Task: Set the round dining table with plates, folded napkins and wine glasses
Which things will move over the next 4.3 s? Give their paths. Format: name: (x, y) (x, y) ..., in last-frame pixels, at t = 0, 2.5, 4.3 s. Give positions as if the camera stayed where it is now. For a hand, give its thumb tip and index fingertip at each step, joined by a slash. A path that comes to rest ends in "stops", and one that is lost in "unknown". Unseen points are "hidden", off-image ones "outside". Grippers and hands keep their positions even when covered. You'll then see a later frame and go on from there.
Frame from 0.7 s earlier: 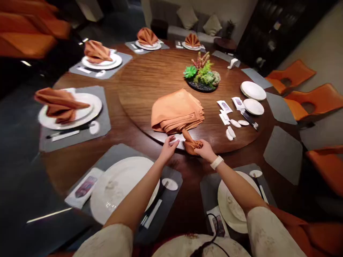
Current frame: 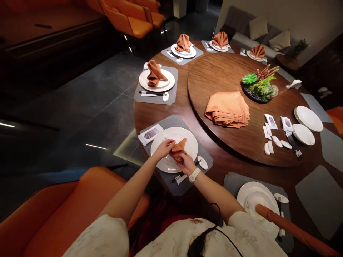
large white plate: (309, 119) (309, 119) (317, 125)
left hand: (176, 141)/(176, 142) outside outside/(329, 196)
right hand: (178, 154)/(179, 152) outside (318, 134)/(317, 132)

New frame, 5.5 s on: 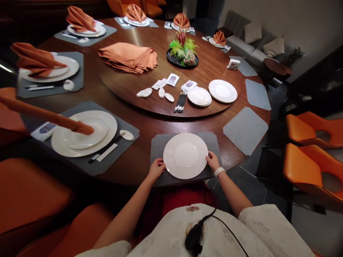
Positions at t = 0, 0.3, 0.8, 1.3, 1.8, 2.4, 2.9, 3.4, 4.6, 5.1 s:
small patterned white plate: (199, 96) (199, 96) (200, 96) (190, 132) (188, 150) stops
large white plate: (222, 91) (222, 91) (222, 91) (222, 91) (222, 91) (222, 91) (222, 91) (224, 92) (250, 125) (252, 125)
small patterned white plate: hidden hidden hidden (200, 97) (200, 97) (200, 97) (200, 97) hidden (251, 126) (256, 121)
left hand: (167, 164)/(164, 161) (163, 160)/(161, 163) (172, 150)/(169, 154) (181, 138)/(179, 136) (176, 151)/(177, 147) (174, 149)/(174, 145) (194, 115)/(184, 110) unknown
right hand: (206, 157)/(205, 153) (206, 142)/(209, 139) (203, 105)/(203, 105) (193, 144)/(195, 139) (198, 160)/(202, 158) (194, 167)/(196, 167) (230, 109)/(230, 113) (228, 102)/(228, 105) (256, 133)/(257, 135) (258, 125)/(260, 125)

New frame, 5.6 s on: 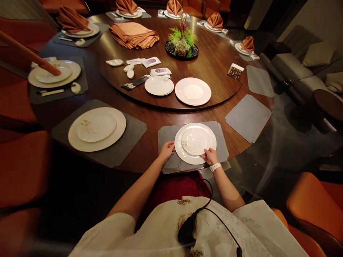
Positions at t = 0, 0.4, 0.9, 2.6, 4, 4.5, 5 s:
white ceramic chopstick rest: (130, 74) (130, 74) (130, 74) (135, 78) (143, 126) (137, 128) (137, 129)
pair of black chopsticks: hidden hidden hidden hidden (160, 93) (145, 107) (125, 138)
left hand: (175, 144)/(174, 143) (178, 144)/(175, 141) (180, 143)/(175, 143) (133, 79)/(135, 80) (149, 100)/(151, 100) (135, 114)/(136, 115) (111, 151)/(112, 151)
right hand: (202, 148)/(207, 151) (201, 151)/(205, 152) (213, 146)/(214, 145) (180, 113)/(183, 108) (140, 130)/(145, 125) (139, 134)/(141, 127) (140, 133)/(140, 128)

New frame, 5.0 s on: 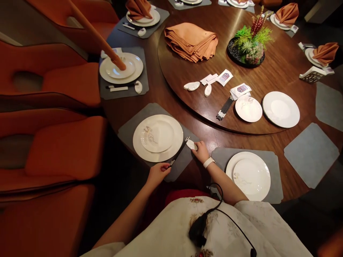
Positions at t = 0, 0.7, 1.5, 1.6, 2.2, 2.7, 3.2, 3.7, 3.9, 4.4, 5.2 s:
white ceramic chopstick rest: (208, 90) (208, 90) (208, 90) (208, 90) (207, 96) (210, 112) (271, 161) (267, 160) (268, 161) (268, 160) (271, 162)
pair of black chopsticks: hidden hidden (228, 109) (228, 110) (231, 119) (249, 161) (269, 178) (260, 173) (260, 174) (260, 175) (270, 178)
left hand: (171, 168)/(170, 166) (168, 167)/(168, 165) (176, 135)/(177, 132) (181, 121)/(182, 119) (205, 95)/(210, 95) (211, 115)/(209, 111) (269, 164)/(268, 158) (261, 162)/(264, 157) (261, 162)/(263, 159) (260, 162)/(263, 159) (241, 96)/(236, 88)
right hand: (193, 149)/(193, 144) (193, 149)/(193, 143) (223, 115)/(225, 115) (225, 115)/(226, 114) (228, 128)/(230, 129) (248, 175)/(248, 173) (274, 194)/(275, 194) (267, 188)/(266, 186) (266, 191)/(267, 189) (265, 193)/(266, 192) (272, 177)/(265, 179)

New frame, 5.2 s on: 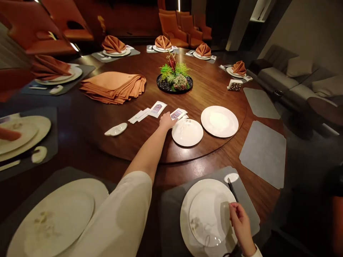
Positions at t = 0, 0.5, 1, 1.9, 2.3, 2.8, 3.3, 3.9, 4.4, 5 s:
white and purple wipe packet: (178, 114) (177, 113) (181, 133) outside outside (14, 227) (10, 230) (4, 233) stops
white and purple wipe packet: (181, 117) (179, 117) (183, 140) outside (179, 254) (179, 253) outside (176, 252) stops
slim white paper sachet: hidden hidden hidden hidden hidden hidden hidden (135, 115) (144, 120) (164, 200)
slim white paper sachet: hidden hidden hidden hidden hidden hidden hidden (139, 113) (147, 122) (161, 208)
left hand: (177, 120)/(170, 114) (178, 123)/(171, 115) (179, 148)/(176, 136) outside outside outside/(7, 225) unknown
right hand: (230, 204)/(228, 208) (219, 201)/(218, 207) (224, 211)/(224, 198) outside outside outside outside (183, 200)/(185, 198) (184, 188)/(184, 189) (146, 222)/(158, 213)

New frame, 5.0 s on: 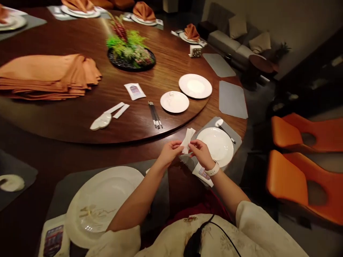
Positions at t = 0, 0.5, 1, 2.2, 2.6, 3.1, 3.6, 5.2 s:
slim white paper sachet: (186, 141) (200, 153) (195, 166) (155, 189) (158, 187) (155, 194) stops
slim white paper sachet: (190, 138) (238, 134) (228, 133) stops
round wooden turntable: (110, 82) (110, 82) (110, 82) (110, 82) (110, 82) (110, 82) (130, 82) (132, 86)
left hand: (184, 146)/(184, 143) (205, 160)/(199, 157) (201, 172)/(194, 170) (157, 201)/(158, 200) (158, 198)/(161, 190) (130, 143)/(124, 136) (153, 114)/(147, 109) (52, 106)/(41, 102)
right hand: (187, 145)/(189, 144) (237, 137)/(236, 136) (233, 136)/(229, 135) (179, 156)/(179, 154) (162, 133)/(164, 128) (171, 129)/(168, 121) (189, 121)/(184, 115) (165, 127)/(161, 118)

